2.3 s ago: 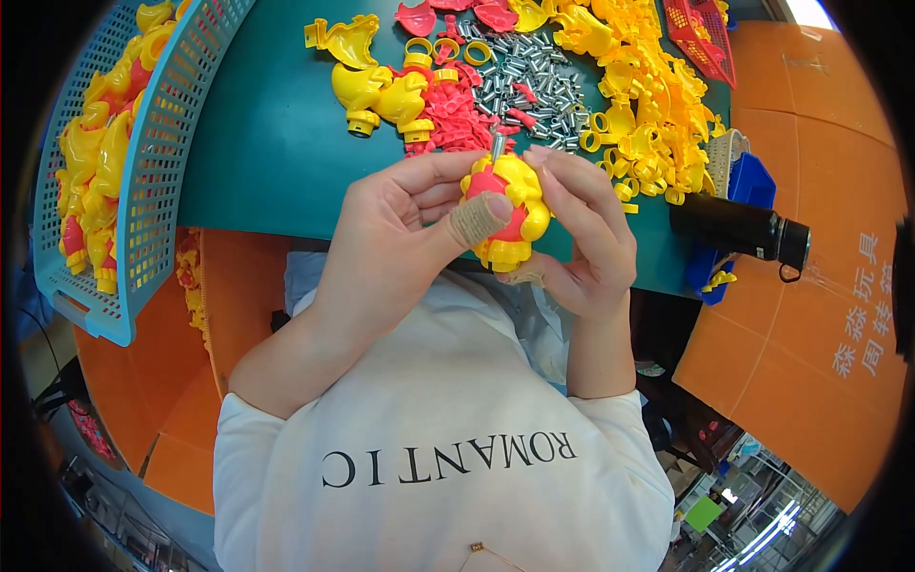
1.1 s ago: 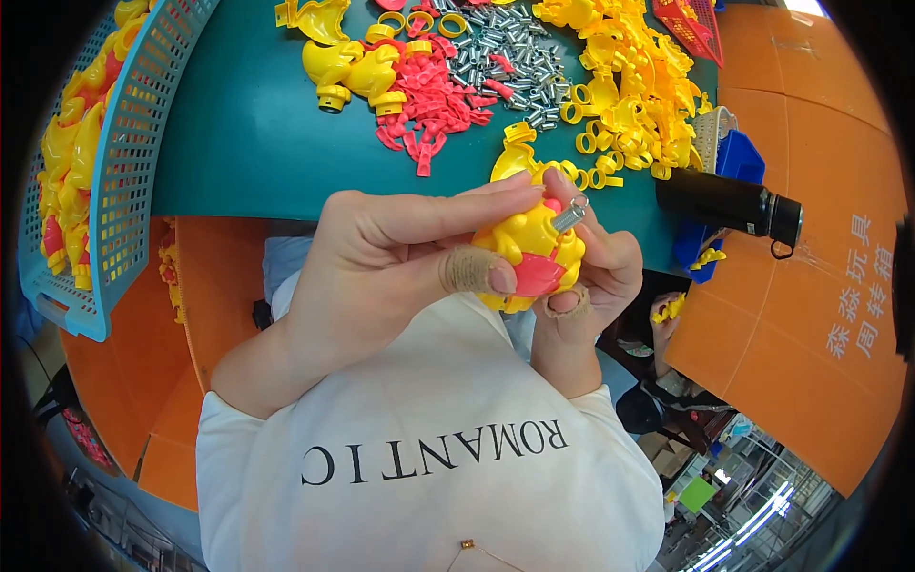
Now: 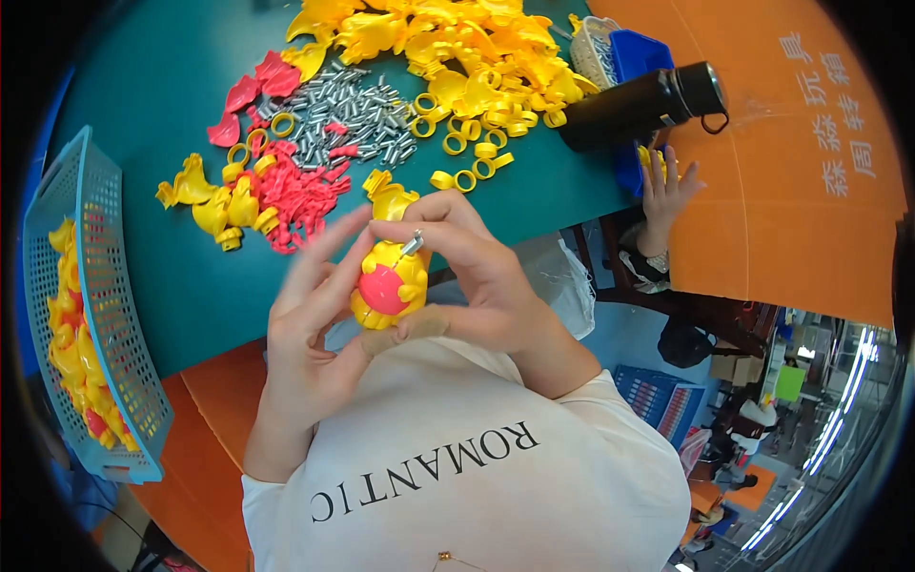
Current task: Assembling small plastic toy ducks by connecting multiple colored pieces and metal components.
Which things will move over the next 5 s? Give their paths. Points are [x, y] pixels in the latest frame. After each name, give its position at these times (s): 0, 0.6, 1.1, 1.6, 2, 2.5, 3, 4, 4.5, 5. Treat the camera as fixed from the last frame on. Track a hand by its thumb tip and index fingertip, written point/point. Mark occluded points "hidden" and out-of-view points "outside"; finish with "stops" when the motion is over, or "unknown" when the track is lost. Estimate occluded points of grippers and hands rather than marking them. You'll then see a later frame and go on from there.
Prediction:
yellow toy with red belly: [390, 283] [497, 251] [361, 267] [335, 233] [372, 222] [617, 144] [582, 155] [558, 166] hidden hidden
left hand: [407, 332]/[372, 230] [479, 290]/[467, 233] [368, 298]/[362, 247] [345, 260]/[332, 234] [395, 247]/[379, 212] [513, 132]/[523, 115] [536, 183]/[533, 166] [517, 190]/[537, 124] unknown
right hand: [400, 338]/[387, 234] [503, 294]/[492, 217] [372, 289]/[363, 243] [353, 247]/[338, 218] [386, 260]/[369, 195] [638, 151]/[614, 133] [581, 158]/[578, 134] [546, 192]/[544, 149] [482, 182]/[467, 138] [400, 188]/[396, 158]

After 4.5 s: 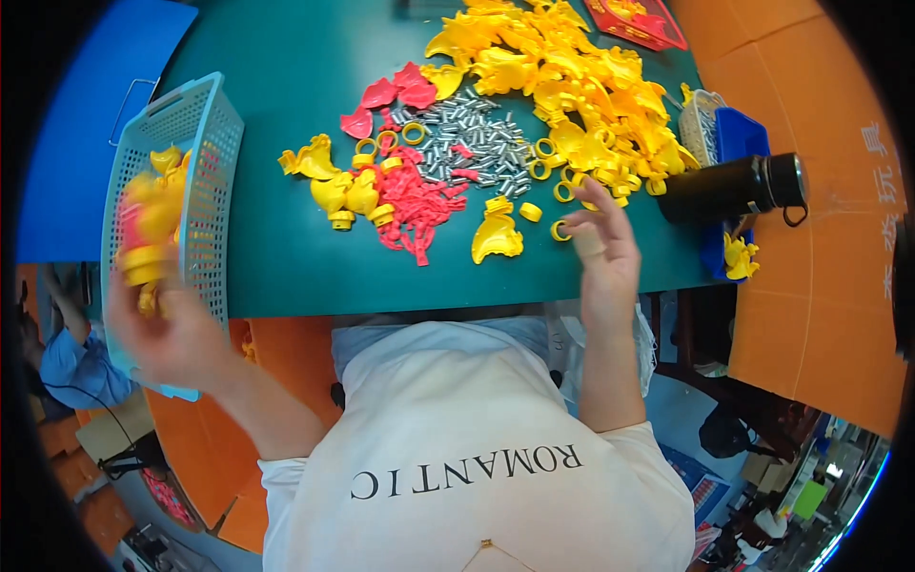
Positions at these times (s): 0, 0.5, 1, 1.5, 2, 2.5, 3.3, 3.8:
yellow toy shell half: [497, 233] [497, 233] [451, 263] [430, 287] [449, 279] [455, 293] [440, 316] [415, 303]
silver metal pin: hidden hidden hidden hidden [472, 192] [403, 266] [392, 289] [365, 273]
left hand: [185, 253]/[142, 250] [273, 243]/[255, 219] [442, 263]/[426, 239] [407, 276]/[410, 261] [419, 275]/[425, 249] [408, 283]/[420, 272] [383, 300]/[400, 297] [362, 287]/[379, 278]
right hand: [585, 225]/[580, 187] [518, 214]/[521, 189] [476, 262]/[486, 208] [487, 211]/[483, 190] [466, 192]/[461, 185] [405, 262]/[409, 255] [402, 287]/[392, 274] [441, 222]/[441, 215]

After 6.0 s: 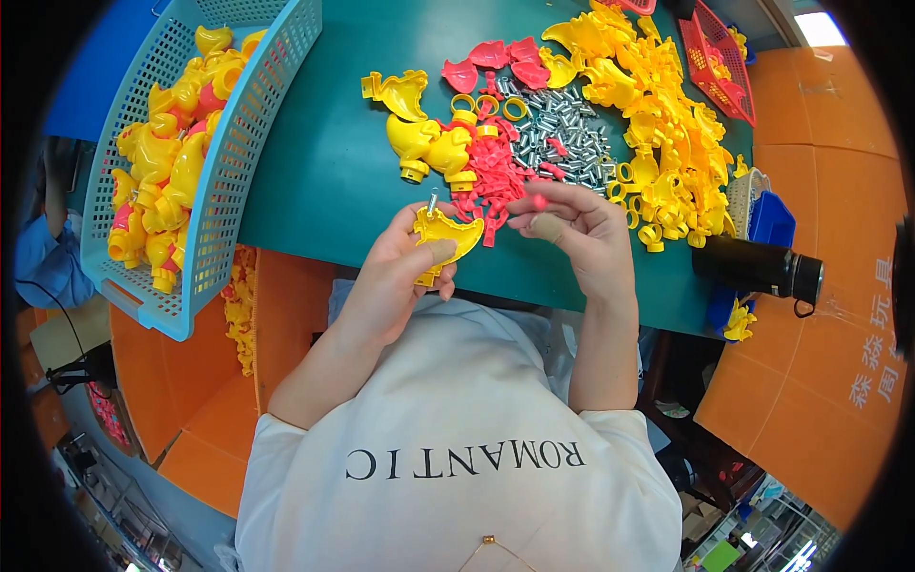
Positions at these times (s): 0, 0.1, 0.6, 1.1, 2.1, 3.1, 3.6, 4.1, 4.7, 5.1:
yellow toy shell half: [448, 240] [446, 242] [440, 246] [433, 253] [428, 218] [480, 173] [514, 210] [544, 241] [614, 241] [620, 233]
silver metal pin: [432, 202] [433, 204] [438, 208] [436, 224] [405, 176] [443, 149] [494, 183] [526, 211] [606, 212] [611, 193]
small red crest piece: [538, 203] [520, 212] [456, 217] [455, 243] [436, 195] [478, 139] [517, 188] [550, 222] [623, 225] [628, 210]
red oval belly piece: hidden hidden hidden [457, 68] [457, 68] [551, 185] [503, 221] [514, 249] [568, 243] [555, 224]
left hand: [451, 245]/[453, 213] [451, 246]/[455, 211] [442, 241]/[440, 214] [443, 242]/[432, 235] [420, 193]/[424, 186] [488, 184]/[465, 132] [465, 195]/[500, 175] [500, 203]/[539, 198] [598, 208]/[612, 210] [619, 217]/[608, 190]
right hand: [542, 211]/[530, 191] [521, 225]/[509, 204] [477, 236]/[456, 209] [462, 255]/[457, 238] [536, 91]/[540, 85] [572, 202]/[566, 187] [514, 255]/[519, 236] [526, 290]/[534, 271] [585, 275]/[600, 262] [694, 201]/[703, 190]

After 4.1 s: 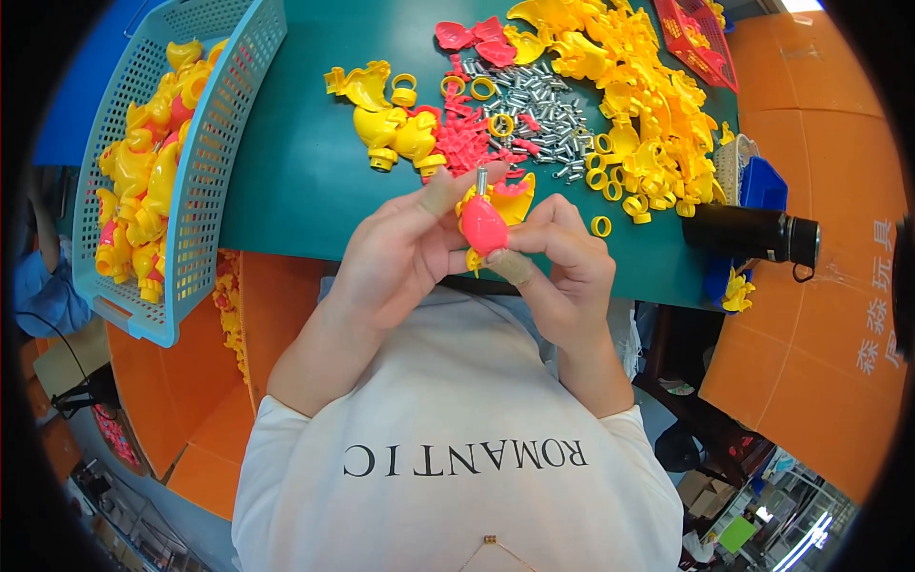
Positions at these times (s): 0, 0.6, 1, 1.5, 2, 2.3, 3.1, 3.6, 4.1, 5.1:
yellow toy shell half: [505, 210] [585, 206] [592, 198] [587, 215] [546, 211] [515, 220] [521, 212] [510, 217] [508, 240] [528, 272]
yellow toy shell half: hidden hidden hidden [688, 178] [621, 204] [562, 221] [580, 219] [543, 222] [549, 238] [561, 277]
silver metal pin: [482, 180] [573, 177] [577, 156] [574, 175] [524, 173] [490, 181] [493, 171] [494, 172] [532, 193] [567, 250]
small red crest piece: [509, 189] [594, 189] [599, 173] [596, 193] [551, 184] [517, 189] [524, 179] [514, 182] [526, 202] [548, 241]
red oval belly piece: [483, 226] [542, 216] [527, 197] [528, 214] [495, 213] [472, 220] [496, 215] [503, 214] [530, 248] [547, 309]
left hand: [450, 172]/[498, 167] [559, 170]/[581, 175] [586, 180]/[576, 155] [568, 195]/[576, 197] [519, 199]/[535, 193] [488, 208]/[507, 200] [501, 212]/[506, 192] [504, 215]/[503, 188] [512, 256]/[511, 195] [511, 329]/[527, 233]
right hand: [490, 264]/[497, 243] [557, 246]/[572, 230] [676, 165]/[685, 153] [664, 164]/[674, 151] [637, 203]/[622, 187] [581, 273]/[589, 243] [568, 275]/[590, 185] [525, 276]/[555, 194] [542, 302]/[561, 218] [555, 331]/[562, 251]

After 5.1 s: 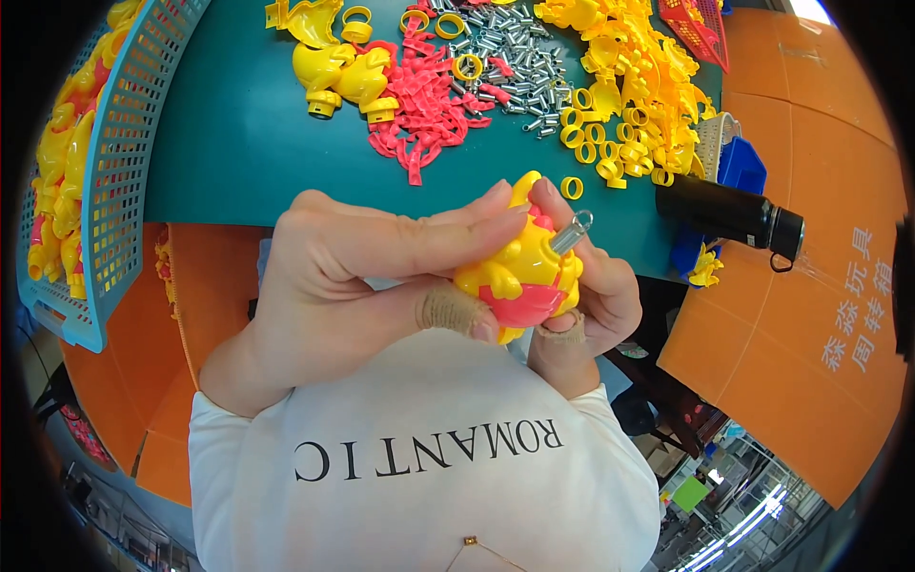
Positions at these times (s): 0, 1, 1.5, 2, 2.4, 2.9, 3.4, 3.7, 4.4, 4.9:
yellow toy shell half: [508, 265] [533, 247] [499, 208] [489, 195] [625, 163] [636, 139] [629, 137] [513, 205] [446, 214] [204, 117]
yellow toy shell half: [562, 279] [543, 272] [534, 208] [522, 196] [650, 171] [661, 150] [648, 147] [528, 215] [469, 229] [196, 133]
silver metal pin: [569, 235] [614, 233] [557, 202] [553, 169] [694, 170] [649, 177] [586, 188] [540, 198] hidden hidden
small red crest piece: [540, 219] hidden hidden [572, 172] hidden hidden hidden [562, 200] [540, 221] hidden
red oval belly piece: [523, 303] [543, 253] [480, 207] [450, 198] [623, 162] [626, 129] [618, 128] hidden hidden hidden
left hand: [480, 347]/[509, 205] [505, 288]/[524, 169] [497, 201]/[546, 143] [539, 188]/[564, 135] [604, 174]/[625, 126] [613, 135]/[639, 106] [596, 130]/[617, 102] [523, 206]/[551, 173] [499, 253]/[542, 193] unknown
right hand: [544, 352]/[560, 234] [519, 300]/[558, 159] [516, 224]/[547, 145] [556, 194]/[572, 145] [678, 167]/[669, 144] [664, 136]/[672, 121] [634, 153]/[652, 119] [534, 215]/[555, 155] [498, 256]/[525, 183] [370, 93]/[393, 4]

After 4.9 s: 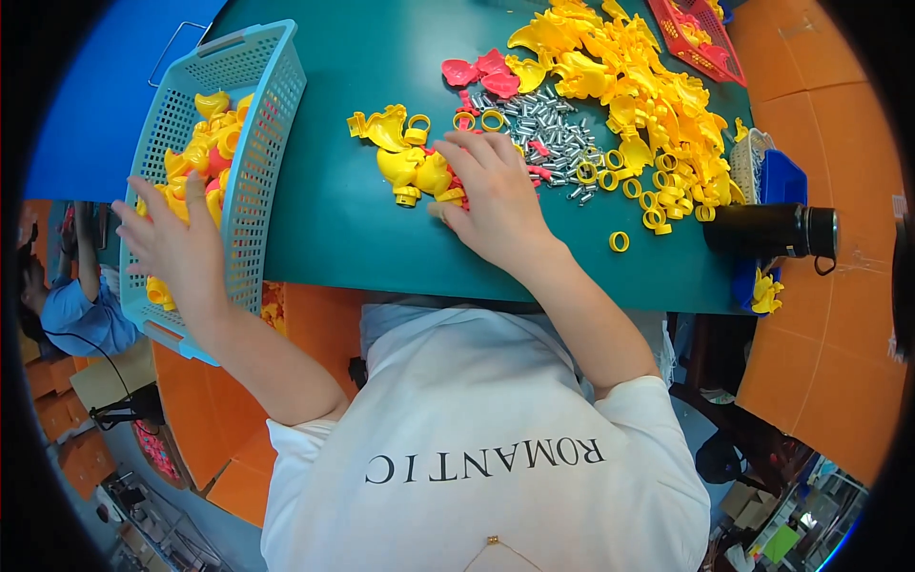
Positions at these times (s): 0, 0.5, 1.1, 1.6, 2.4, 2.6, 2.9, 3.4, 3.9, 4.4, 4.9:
yellow toy shell half: [333, 214] [198, 170] stops
yellow toy shell half: [335, 227] [192, 185] stops
yellow toy shell half: [399, 172] [402, 148] [387, 243] [459, 266] [514, 292] [514, 288] [516, 285] [477, 277] [456, 244] [484, 230] [528, 217]
yellow toy shell half: [433, 174] [435, 142] [551, 235] [527, 213] stops
silver metal pin: hidden hidden hidden hidden [508, 260] [514, 253] [497, 244] [472, 232] [427, 206] [453, 196] [510, 185]
small red crest piece: hidden hidden [533, 147] [533, 147] [533, 147] [533, 147] [533, 147] [530, 145] [526, 144] [526, 211] [530, 247]
yellow plastic ring: [513, 149] [513, 149] [513, 149] [513, 149] [513, 149] [513, 149] [513, 149] [511, 139] [502, 184] [502, 184] hidden
left hand: [188, 174]/[140, 181] [413, 165]/[391, 125] [379, 219]/[392, 205] [448, 257]/[448, 235] [497, 270]/[515, 259] [508, 257]/[520, 255] [512, 251]/[527, 249] [457, 242]/[477, 237] [434, 237]/[440, 205] [472, 232]/[464, 198] [533, 223]/[524, 184]
right hand: [443, 207]/[444, 153] [448, 167]/[430, 117] [533, 244]/[532, 210] [503, 174]/[505, 168] [528, 256]/[514, 250] [540, 255]/[523, 254] [541, 245]/[527, 240] [515, 146]/[514, 125] [527, 150]/[535, 137] [535, 200]/[532, 179] [544, 254]/[537, 228]

